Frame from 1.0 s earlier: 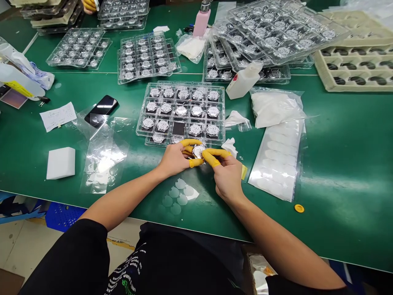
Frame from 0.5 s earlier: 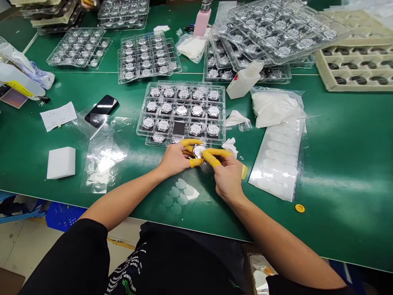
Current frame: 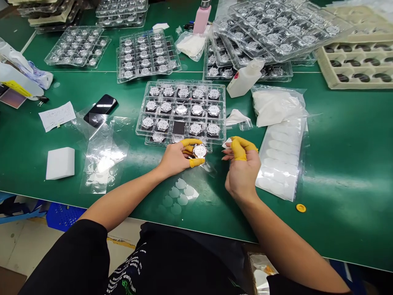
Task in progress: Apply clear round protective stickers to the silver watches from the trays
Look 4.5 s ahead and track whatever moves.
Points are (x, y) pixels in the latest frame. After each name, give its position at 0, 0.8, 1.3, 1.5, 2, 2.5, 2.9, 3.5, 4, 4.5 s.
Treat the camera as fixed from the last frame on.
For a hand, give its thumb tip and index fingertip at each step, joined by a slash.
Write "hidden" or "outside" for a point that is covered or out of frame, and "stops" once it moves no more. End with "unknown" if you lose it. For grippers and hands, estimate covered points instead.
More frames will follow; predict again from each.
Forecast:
silver watch: (200, 151) (201, 154) (201, 153) (202, 149) (180, 126) stops
silver watch: (162, 125) (162, 125) (162, 125) (162, 125) (162, 125) (160, 127) (204, 156) (201, 151) (201, 154) (200, 154)
small white wiping cloth: (227, 144) (227, 144) (227, 144) (227, 144) (227, 144) (227, 144) (228, 146) (229, 148) (207, 154) (208, 154)
clear sheet of round stickers: (181, 193) (181, 192) (179, 191) (173, 195) (180, 193) (183, 191) (181, 198) (176, 201) (177, 197) (178, 198)
left hand: (203, 163)/(201, 144) (204, 167)/(203, 147) (202, 166)/(204, 147) (204, 165)/(203, 143) (199, 174)/(213, 175) (202, 166)/(207, 167) (209, 169)/(208, 145) (202, 163)/(203, 144) (202, 166)/(203, 148) (202, 167)/(203, 149)
right hand: (231, 142)/(232, 140) (201, 155)/(204, 152) (202, 155)/(205, 144) (202, 150)/(207, 141) (172, 126)/(174, 122) (161, 129)/(163, 123) (201, 153)/(205, 137) (227, 148)/(230, 142) (203, 155)/(201, 155) (204, 156)/(204, 156)

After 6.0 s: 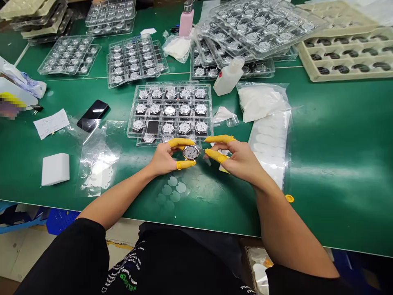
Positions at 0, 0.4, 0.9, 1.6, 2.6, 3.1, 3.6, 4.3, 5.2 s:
silver watch: (191, 152) (191, 151) (187, 150) (189, 153) (189, 154) (191, 153) (192, 153) (199, 147) (155, 130)
left hand: (196, 165)/(193, 145) (194, 164)/(193, 145) (192, 162)/(190, 143) (191, 164)/(193, 146) (190, 165)/(194, 147) (192, 165)/(193, 146) (190, 166)/(195, 149) (193, 163)/(196, 140) (188, 160)/(196, 158)
right hand: (206, 151)/(207, 154) (206, 153)/(206, 156) (208, 156)/(211, 156) (190, 156)/(195, 152) (189, 156)/(194, 153) (207, 139)/(207, 145) (184, 159)/(192, 155) (196, 136)/(201, 131) (159, 127)/(162, 126)

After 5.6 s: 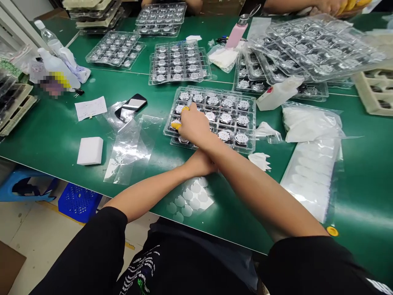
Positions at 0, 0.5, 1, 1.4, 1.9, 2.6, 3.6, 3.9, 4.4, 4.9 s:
silver watch: (176, 125) (177, 123) (235, 163) (230, 161) (227, 157) (227, 157) (225, 159) (226, 158) (226, 156) (233, 159)
small white wiping cloth: (260, 161) (260, 161) (260, 161) (260, 161) (277, 147) (306, 76) (235, 156) (237, 153) (256, 155) (282, 159)
clear sheet of round stickers: (191, 198) (194, 197) (197, 196) (198, 192) (196, 193) (194, 192) (194, 193) (194, 192) (195, 193) (206, 195)
right hand: (179, 126)/(182, 120) (173, 124)/(175, 119) (232, 166)/(240, 152) (259, 156)/(265, 157) (277, 141)/(277, 141) (295, 73)/(311, 73) (234, 159)/(232, 158) (233, 157)/(232, 156) (238, 153)/(236, 153) (245, 164)/(243, 163)

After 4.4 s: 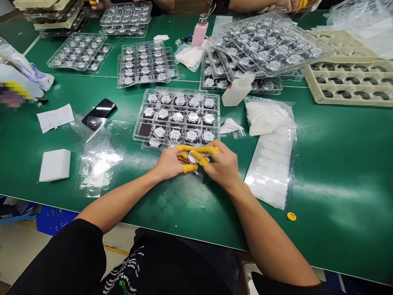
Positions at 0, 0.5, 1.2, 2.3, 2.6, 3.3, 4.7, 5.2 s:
silver watch: (193, 157) (197, 161) (202, 171) (203, 169) (204, 171) (195, 160) stops
small white wiping cloth: (207, 157) (221, 157) stops
small yellow and white pad: (231, 177) (231, 177) (231, 177) (231, 177) (231, 177) (231, 177) (231, 177) (240, 174)
clear sheet of round stickers: (168, 197) (175, 199) (183, 197) (187, 212) (190, 213) (184, 208) (182, 208) (180, 208)
left hand: (198, 172)/(197, 152) (201, 173)/(200, 152) (201, 178)/(206, 166) (203, 180)/(206, 162) (203, 183)/(208, 165) (198, 172)/(198, 152) stops
right hand: (202, 154)/(202, 154) (210, 164)/(209, 162) (213, 158)/(211, 163) (219, 158)/(214, 161) (214, 158)/(214, 162) (199, 161)/(199, 160) (221, 150)/(217, 154) (227, 174)/(230, 173)

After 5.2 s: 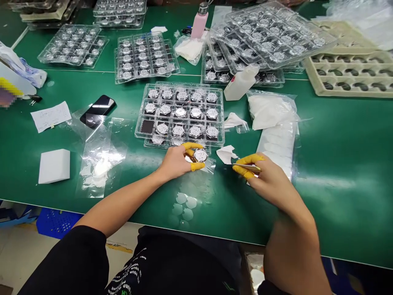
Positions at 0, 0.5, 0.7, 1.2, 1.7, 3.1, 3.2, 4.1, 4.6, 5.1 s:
silver watch: (200, 155) (200, 155) (200, 156) (199, 159) (201, 157) (203, 159) (205, 157) (146, 126) stops
silver watch: (211, 113) (211, 113) (211, 113) (211, 113) (211, 113) (211, 113) (211, 113) (211, 113) (212, 115) (202, 154)
small yellow and white pad: (247, 168) (220, 153) (208, 160) (210, 161) (221, 155) hidden hidden (229, 162) stops
right hand: (232, 168)/(234, 168) (216, 154)/(226, 165) (206, 162)/(213, 169) (206, 165)/(215, 171) (213, 158)/(214, 170) (211, 156)/(211, 145) (207, 151)/(209, 143) (216, 121)/(224, 118) (210, 117)/(216, 112) (198, 159)/(203, 149)

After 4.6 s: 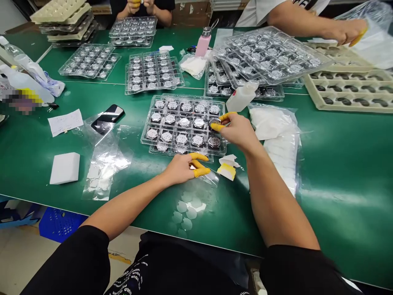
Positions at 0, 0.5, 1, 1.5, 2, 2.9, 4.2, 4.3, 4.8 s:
silver watch: (215, 125) (205, 161) (203, 160) (201, 163) (202, 163) (207, 165) stops
small white wiping cloth: (229, 160) (229, 160) (229, 160) (206, 162) (207, 163) (236, 156) stops
clear sheet of round stickers: (188, 209) (187, 212) (191, 211) (187, 211) (188, 208) (194, 211) (199, 210) (199, 213) (200, 214)
right hand: (213, 126)/(219, 122) (201, 166)/(207, 157) (228, 157)/(232, 155) (209, 162)/(208, 161) (207, 163)/(204, 162) (226, 158)/(228, 148) (221, 168)/(221, 167) (224, 167)/(222, 168) (221, 167)/(219, 165)

